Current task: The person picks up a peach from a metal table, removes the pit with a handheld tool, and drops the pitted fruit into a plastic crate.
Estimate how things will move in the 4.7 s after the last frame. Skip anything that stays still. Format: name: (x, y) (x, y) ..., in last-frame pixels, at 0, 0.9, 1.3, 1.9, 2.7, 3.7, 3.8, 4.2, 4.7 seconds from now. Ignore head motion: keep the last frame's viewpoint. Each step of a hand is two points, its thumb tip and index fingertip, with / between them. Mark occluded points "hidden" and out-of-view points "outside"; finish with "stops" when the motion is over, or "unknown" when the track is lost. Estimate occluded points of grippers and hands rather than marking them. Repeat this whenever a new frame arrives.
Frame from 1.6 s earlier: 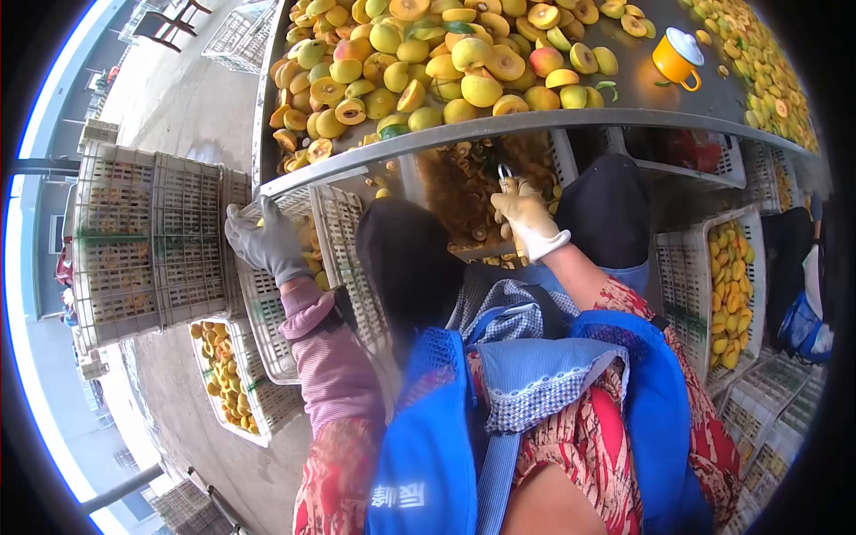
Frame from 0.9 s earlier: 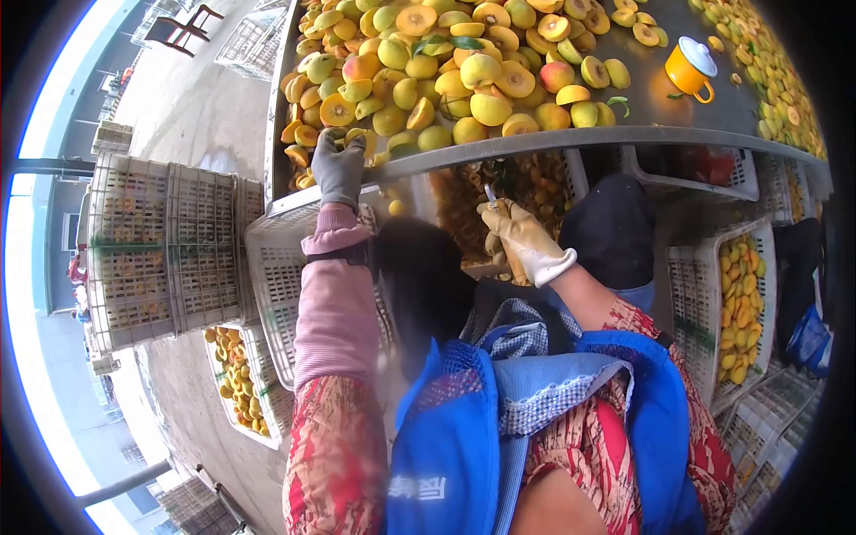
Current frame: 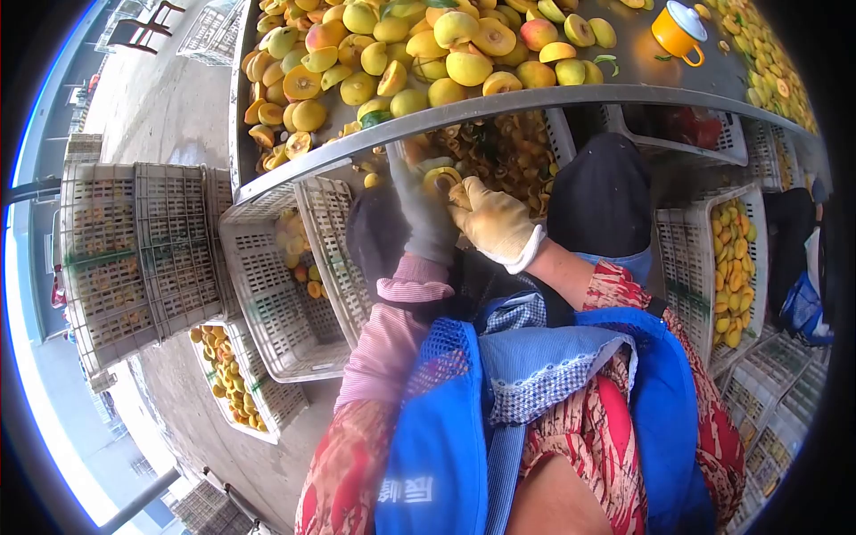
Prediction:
metal pitting tool: (451, 187) (468, 203) (460, 201) (479, 208) (493, 198) (443, 181) (444, 179) (450, 189) (455, 195)
yellow peach half: (441, 181) (454, 191) (448, 190) (472, 194) (308, 208) hidden hidden hidden hidden
yellow peach half: (309, 115) (309, 115) (309, 115) (309, 115) (309, 115) (420, 172) (432, 174) (437, 177) (442, 181)
left hand: (395, 163)/(421, 149) (413, 152)/(462, 169) (414, 158)/(430, 146) (452, 153)/(477, 182) (283, 182)/(292, 173) (393, 155)/(414, 143) (400, 157)/(425, 147) (401, 153)/(425, 146) (411, 146)/(428, 147)
right hand: (451, 210)/(465, 195) (468, 226)/(477, 231) (462, 227)/(463, 229) (472, 231)/(488, 232) (500, 210)/(504, 201) (444, 208)/(450, 193) (447, 208)/(453, 194) (451, 213)/(452, 202) (452, 220)/(462, 214)

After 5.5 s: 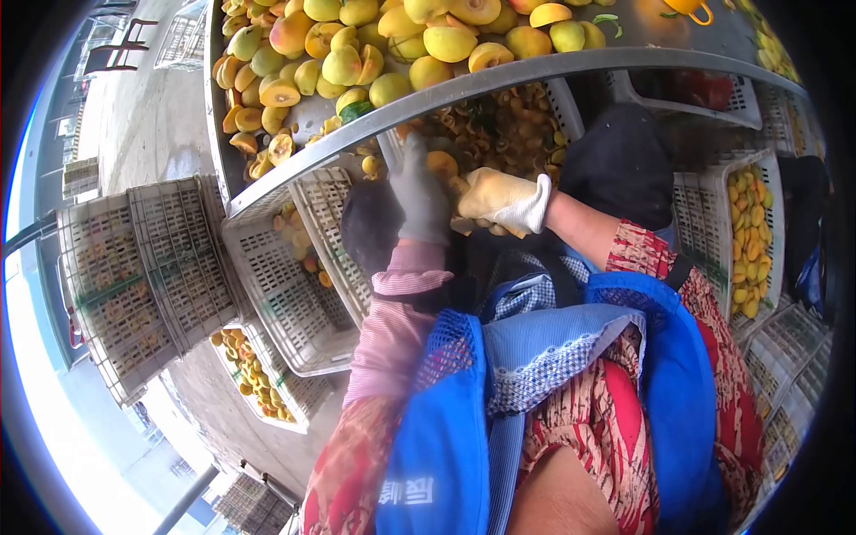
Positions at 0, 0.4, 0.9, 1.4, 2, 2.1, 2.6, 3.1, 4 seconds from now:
metal pitting tool: (455, 185) (462, 185) (520, 128) (472, 138) (432, 166) (433, 163) (439, 168) (455, 186) (452, 182)
yellow peach half: (440, 166) (449, 165) (430, 143) hidden hidden hidden hidden hidden hidden
yellow peach half: (342, 64) (342, 64) (342, 64) (334, 59) (418, 166) (420, 162) (423, 156) (439, 171) (441, 165)
left hand: (414, 136)/(424, 131) (427, 137)/(441, 133) (370, 123)/(396, 112) (354, 50)/(328, 54) (399, 154)/(408, 137) (384, 150)/(408, 132) (377, 143)/(394, 124) (395, 144)/(425, 140) (393, 137)/(412, 135)
right hand: (457, 212)/(464, 217) (462, 206)/(483, 209) (536, 151)/(528, 162) (472, 162)/(471, 163) (441, 198)/(453, 181) (440, 195)/(452, 179) (436, 188)/(453, 173) (455, 199)/(454, 198) (454, 203)/(460, 210)

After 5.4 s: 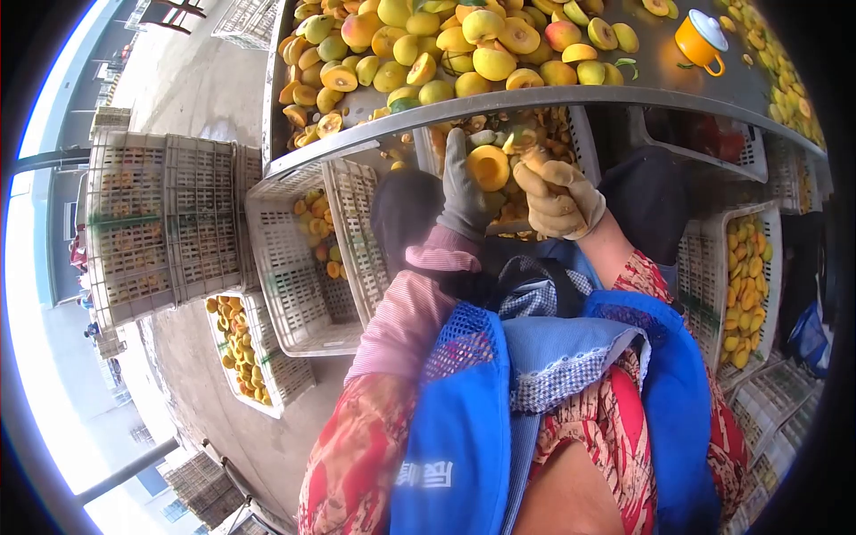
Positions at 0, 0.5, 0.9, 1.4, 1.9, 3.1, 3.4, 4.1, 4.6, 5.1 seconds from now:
metal pitting tool: (522, 154) (507, 178) (500, 190) (475, 124) (478, 169) (481, 175) (478, 162) (484, 179) (492, 161) (494, 182)
yellow peach half: (487, 167) (438, 165) hidden hidden hidden hidden hidden hidden hidden hidden
yellow peach half: (338, 78) (338, 78) (338, 78) (371, 92) (459, 157) (471, 160) (469, 147) (474, 160) (478, 150) (483, 169)
left hand: (475, 137)/(486, 129) (428, 145)/(422, 135) (297, 135)/(269, 128) (375, 88)/(367, 83) (427, 132)/(445, 126) (460, 144)/(460, 132) (456, 131)/(462, 123) (459, 136)/(469, 141) (463, 134)/(467, 127) (464, 139)/(460, 127)
right hand: (541, 161)/(542, 190) (521, 204)/(518, 197) (503, 209)/(503, 205) (476, 149)/(473, 151) (480, 198)/(480, 182) (476, 176)/(476, 182) (476, 170)/(473, 194) (475, 181)/(482, 191) (484, 172)/(490, 196) (485, 199)/(493, 212)

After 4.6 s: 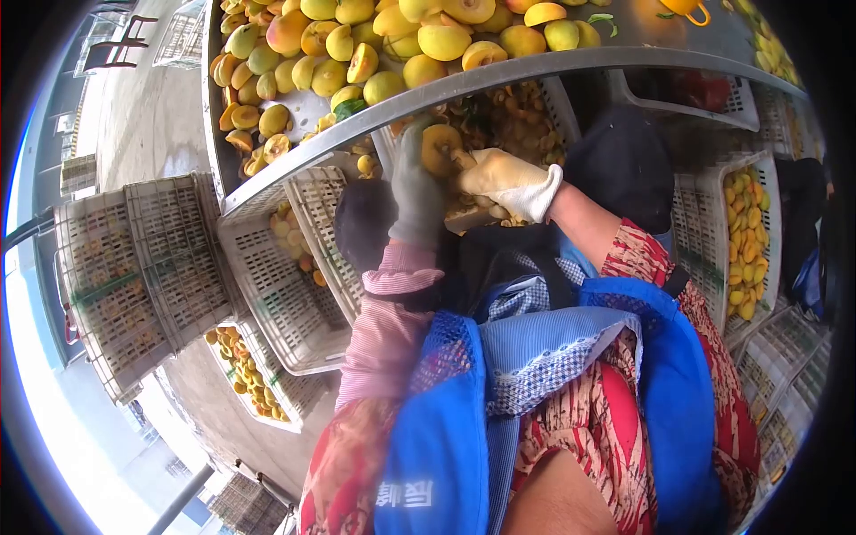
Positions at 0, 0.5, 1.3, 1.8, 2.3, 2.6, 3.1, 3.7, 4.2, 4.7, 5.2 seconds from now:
metal pitting tool: (459, 158) (464, 181) (462, 181) (465, 187) (463, 181) (468, 187) (462, 182) (461, 187) (459, 192) (465, 164) (464, 113)
yellow peach half: (440, 148) (450, 167) (451, 161) (452, 170) (444, 162) (450, 168) (454, 162) (453, 169) (420, 159) hidden hidden
left hand: (419, 133)/(424, 122) (423, 136)/(416, 122) (420, 135)/(437, 131) (427, 129)/(445, 130) (422, 138)/(422, 129) (444, 144)/(428, 131) (436, 139)/(432, 122) (419, 136)/(451, 142) (379, 131)/(399, 113) (216, 200)/(189, 212) (372, 73)/(358, 59)
right hand: (451, 173)/(463, 197) (457, 203)/(468, 214) (463, 208)/(484, 211) (461, 206)/(476, 219) (460, 203)/(472, 193) (460, 203)/(468, 193) (468, 211)/(483, 215) (470, 218)/(490, 214) (481, 220)/(483, 220) (489, 200)/(483, 191) (463, 148)/(463, 144)

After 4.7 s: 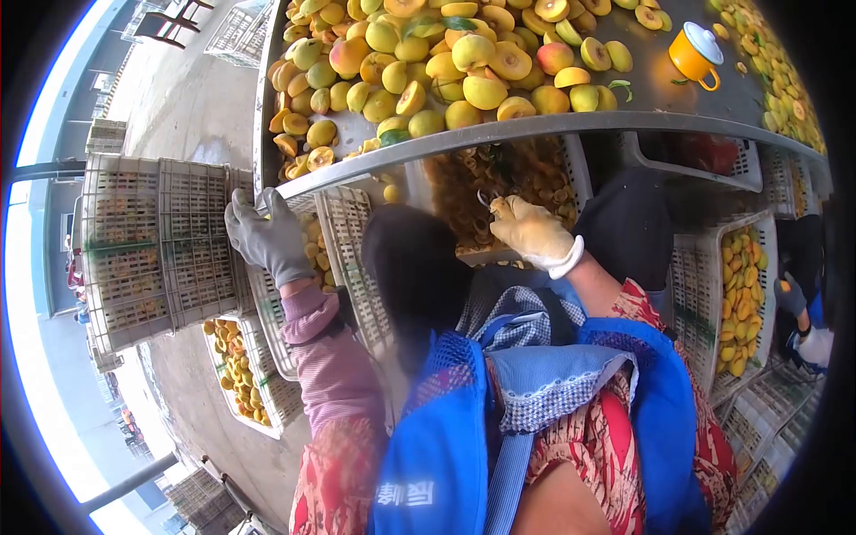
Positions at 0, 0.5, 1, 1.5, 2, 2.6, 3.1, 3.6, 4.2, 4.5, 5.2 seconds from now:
metal pitting tool: (488, 202) (494, 157) (480, 175) (470, 203) (472, 205) (475, 206) (480, 215) (484, 223) (491, 241) (508, 222) (485, 201)
yellow peach half: (411, 98) (416, 100) (451, 189) (457, 192) (460, 197) (460, 197) (465, 197) (476, 207) (489, 200) (497, 195) hidden
left hand: (264, 189)/(235, 193) (423, 109)/(412, 95) (416, 172)/(439, 158) (419, 169)/(436, 154) (429, 166)/(441, 154) (426, 162)/(438, 150) (432, 167)/(446, 161) (468, 167)/(487, 189) (496, 186)/(503, 199) (492, 163)/(511, 157) (276, 160)/(249, 155)
right hand: (504, 236)/(500, 229) (489, 187)/(489, 184) (475, 204)/(474, 199) (467, 233)/(471, 225) (470, 226)/(479, 215) (476, 221)/(475, 217) (475, 234)/(475, 228) (487, 242)/(499, 252) (489, 240)/(513, 258) (523, 226)/(538, 252) (490, 227)/(496, 225)

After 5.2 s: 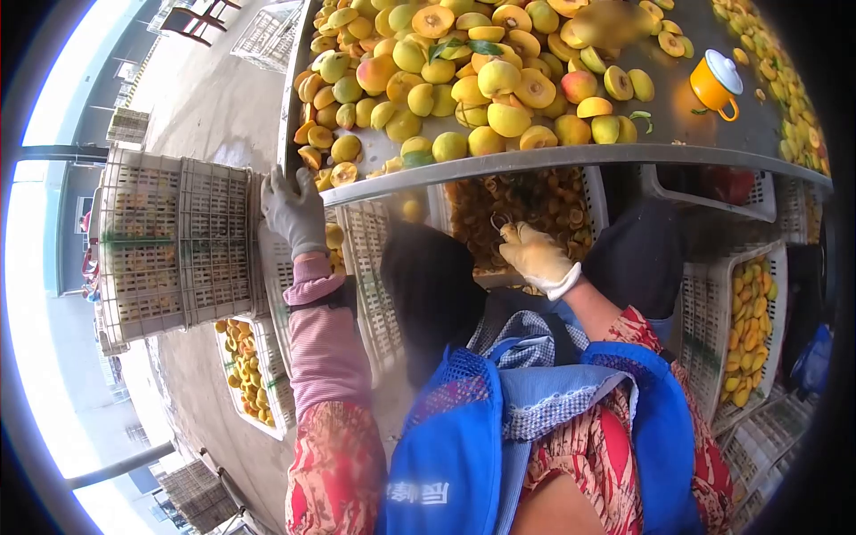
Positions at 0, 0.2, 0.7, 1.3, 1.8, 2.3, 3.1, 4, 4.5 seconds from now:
metal pitting tool: (503, 226) (497, 244) (482, 193) (501, 196) (495, 224) (490, 224) (508, 212) (502, 228) (494, 234)
yellow peach half: (384, 115) (386, 113) (435, 190) (491, 224) (483, 212) (480, 213) (490, 213) (492, 219) (483, 218)
left hand: (300, 174)/(274, 166) (393, 123)/(378, 101) (427, 181)/(434, 170) (484, 203)/(491, 200) (465, 196)/(475, 186) (459, 187)/(473, 180) (481, 192)/(479, 176) (481, 197)/(492, 192) (464, 192)/(477, 182)
right hand: (507, 253)/(512, 251) (497, 265)/(498, 260) (477, 214)/(473, 213) (501, 211)/(505, 208) (491, 247)/(496, 245) (487, 253)/(495, 249) (500, 224)/(506, 215) (495, 250)/(508, 240) (491, 255)/(489, 247)

